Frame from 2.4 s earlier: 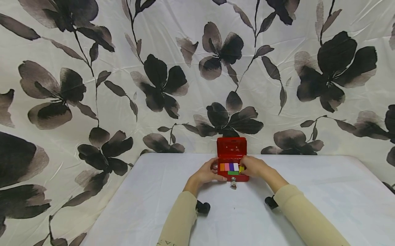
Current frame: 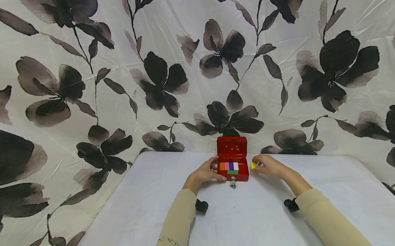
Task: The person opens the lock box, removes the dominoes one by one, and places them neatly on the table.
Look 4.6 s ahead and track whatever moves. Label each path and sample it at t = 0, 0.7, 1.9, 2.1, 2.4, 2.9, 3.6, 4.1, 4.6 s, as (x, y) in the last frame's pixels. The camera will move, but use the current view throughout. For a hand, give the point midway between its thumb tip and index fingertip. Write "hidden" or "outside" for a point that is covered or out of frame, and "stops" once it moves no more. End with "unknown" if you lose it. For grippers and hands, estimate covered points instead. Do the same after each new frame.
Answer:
right hand: (245, 166) (245, 166) (245, 167) (245, 165) (247, 165) (245, 163) (235, 164) (231, 166) (230, 167)

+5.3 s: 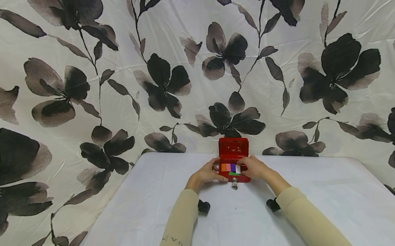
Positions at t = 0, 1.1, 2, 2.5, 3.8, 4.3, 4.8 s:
white domino: (238, 169) (238, 168) (240, 165) (243, 163) (260, 164) (261, 166) (261, 167)
right hand: (232, 169) (232, 171) (233, 168) (236, 164) (251, 164) (253, 167) (252, 168)

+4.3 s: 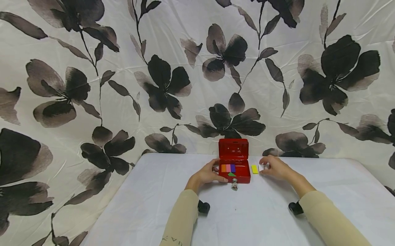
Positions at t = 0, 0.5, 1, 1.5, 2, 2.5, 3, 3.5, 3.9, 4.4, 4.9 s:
right hand: (253, 168) (252, 169) (252, 169) (253, 167) (246, 165) (237, 166) (231, 167) (228, 169) stops

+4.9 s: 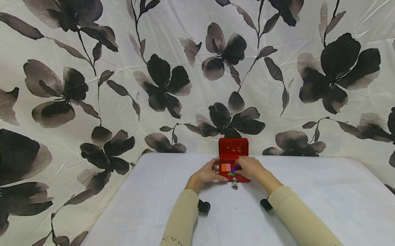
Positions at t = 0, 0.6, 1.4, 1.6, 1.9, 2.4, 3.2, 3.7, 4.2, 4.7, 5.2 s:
purple domino: (235, 168) (236, 168) (236, 168) (236, 167) (237, 166) (239, 164) (257, 162) (266, 164) stops
right hand: (229, 170) (228, 170) (228, 170) (228, 170) (229, 168) (232, 166) (248, 164) (257, 165) (260, 167) stops

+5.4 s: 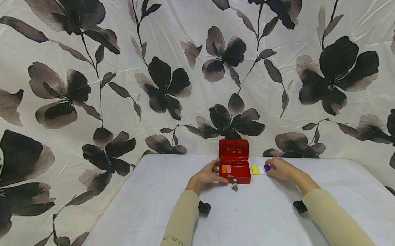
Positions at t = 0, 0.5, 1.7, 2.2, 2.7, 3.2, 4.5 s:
right hand: (259, 169) (259, 169) (254, 165) (242, 165) (232, 166) (227, 168) (222, 168)

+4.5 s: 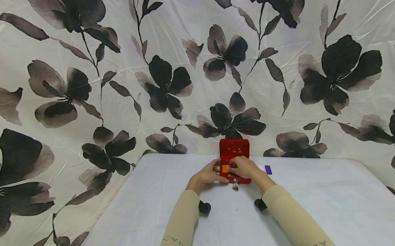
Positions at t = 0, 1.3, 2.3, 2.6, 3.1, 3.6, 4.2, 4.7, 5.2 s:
pink domino: (229, 168) (230, 168) (232, 168) (232, 168) (232, 169) (235, 167) (243, 165) (251, 167) (259, 167)
right hand: (222, 168) (223, 170) (225, 170) (225, 170) (225, 171) (226, 168) (234, 165) (242, 167) (250, 167)

